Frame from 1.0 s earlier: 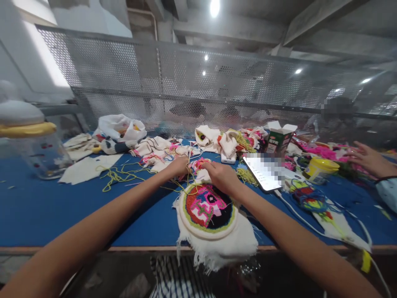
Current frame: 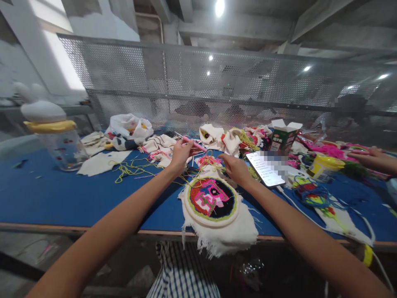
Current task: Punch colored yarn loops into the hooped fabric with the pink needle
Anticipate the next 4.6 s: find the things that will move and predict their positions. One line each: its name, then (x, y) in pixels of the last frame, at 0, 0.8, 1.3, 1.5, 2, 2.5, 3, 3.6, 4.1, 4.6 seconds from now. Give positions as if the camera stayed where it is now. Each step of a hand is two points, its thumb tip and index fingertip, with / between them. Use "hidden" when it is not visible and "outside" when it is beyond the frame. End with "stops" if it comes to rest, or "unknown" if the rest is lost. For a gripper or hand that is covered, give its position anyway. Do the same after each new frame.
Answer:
pink punch needle: (193, 143) (200, 147) (199, 146) (201, 147) (201, 147) (197, 146) (208, 155) (191, 143) (193, 144) (195, 145)
left hand: (194, 139)/(193, 142) (198, 142)/(197, 144) (199, 142)/(197, 144) (201, 144)/(198, 146) (200, 143)/(197, 145) (197, 141)/(194, 143) (206, 149)/(203, 150) (191, 136)/(187, 140) (193, 138)/(190, 141) (195, 139)/(191, 143)

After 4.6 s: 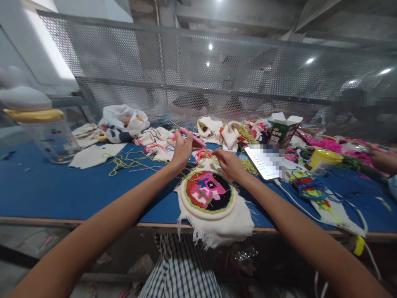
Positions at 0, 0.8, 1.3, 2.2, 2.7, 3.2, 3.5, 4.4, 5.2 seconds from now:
pink punch needle: (192, 137) (204, 141) (206, 142) (206, 145) (206, 145) (195, 138) (194, 139) (187, 129) (184, 128)
left hand: (192, 131)/(188, 135) (215, 147)/(206, 136) (216, 149)/(209, 143) (222, 158)/(217, 154) (221, 157)/(215, 153) (213, 148)/(208, 146) (212, 148)/(208, 149) (205, 135)/(202, 141) (202, 132)/(198, 138)
right hand: (216, 156)/(210, 155) (216, 153)/(217, 155) (220, 156)/(221, 149) (221, 159)/(221, 146) (217, 158)/(217, 148) (215, 155)/(213, 157) (216, 156)/(213, 159) (214, 154)/(208, 157) (218, 157)/(210, 157)

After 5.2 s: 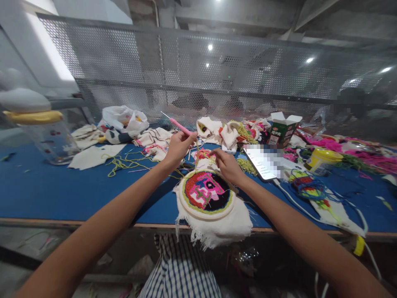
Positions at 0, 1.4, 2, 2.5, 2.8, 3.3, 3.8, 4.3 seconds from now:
pink punch needle: (182, 128) (200, 141) (184, 130) (196, 140) (194, 136) (202, 145) (202, 144) (209, 153)
long yellow-green yarn strand: (130, 165) (133, 160) (136, 154) (143, 144) (146, 141) (142, 144) (141, 146) (140, 147)
left hand: (200, 132)/(197, 138) (214, 148)/(212, 153) (199, 134)/(197, 142) (210, 144)/(207, 151) (208, 141)/(206, 149) (212, 151)/(210, 157) (211, 151)/(211, 158) (210, 159)/(206, 164)
right hand: (217, 157)/(208, 157) (215, 160)/(206, 159) (211, 160)/(207, 165) (209, 157)/(208, 166) (208, 159)/(207, 168) (207, 159)/(206, 168) (207, 162)/(207, 167) (220, 143)/(217, 145)

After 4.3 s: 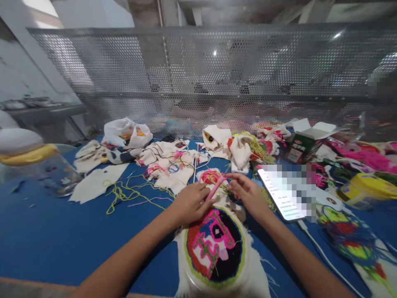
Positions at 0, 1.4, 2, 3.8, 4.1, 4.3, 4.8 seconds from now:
pink punch needle: (215, 188) (200, 175) (193, 172) (165, 147) (168, 148) (170, 148) (222, 182)
left hand: (216, 200)/(212, 201) (188, 179)/(186, 178) (180, 176)/(183, 171) (161, 154)/(165, 159) unknown
right hand: (228, 182)/(225, 178) (231, 172)/(233, 175) (234, 178)/(240, 182) (238, 173)/(235, 182) (230, 181)/(230, 182) (226, 183)/(227, 184) (226, 181)/(225, 183)

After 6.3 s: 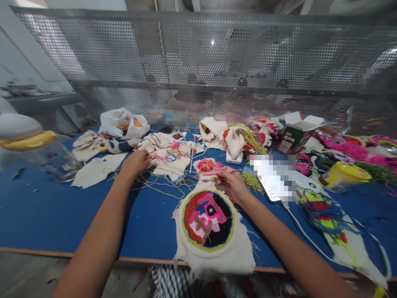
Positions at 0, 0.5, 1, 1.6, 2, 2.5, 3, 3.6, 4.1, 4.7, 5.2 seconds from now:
long yellow-green yarn strand: (148, 183) (141, 181) (136, 179) (134, 179) (131, 177) (132, 177) (134, 176) (130, 177) (127, 179) (126, 179) (129, 185)
left hand: (151, 156)/(149, 159) (144, 156)/(141, 158) (136, 157)/(132, 161) (129, 158)/(125, 162) (173, 154)/(172, 151) (223, 182)/(227, 177) (210, 175)/(213, 175) (208, 180)/(209, 177) (204, 176)/(206, 176) stops
right hand: (218, 173)/(219, 172) (218, 170)/(219, 175) (218, 169)/(219, 175) (219, 170)/(219, 176) (215, 174)/(215, 178) (205, 190)/(200, 184) (209, 179)/(207, 165) (207, 179)/(206, 173) (205, 173)/(203, 170) (204, 175)/(198, 173) (205, 177)/(199, 179)

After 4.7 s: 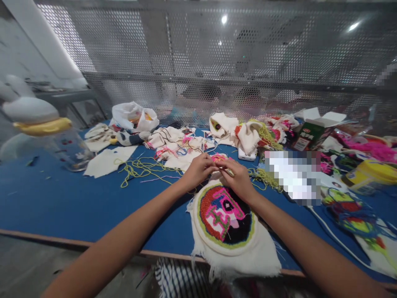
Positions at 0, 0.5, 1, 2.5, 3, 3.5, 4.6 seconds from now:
left hand: (218, 168)/(218, 171) (217, 170)/(219, 172) (221, 171)/(223, 172) stops
right hand: (220, 169)/(214, 166) (222, 171)/(216, 173) (226, 168)/(224, 167) (222, 166)/(223, 162) (225, 165)/(225, 165) (225, 165)/(226, 163) (224, 166)/(222, 163)

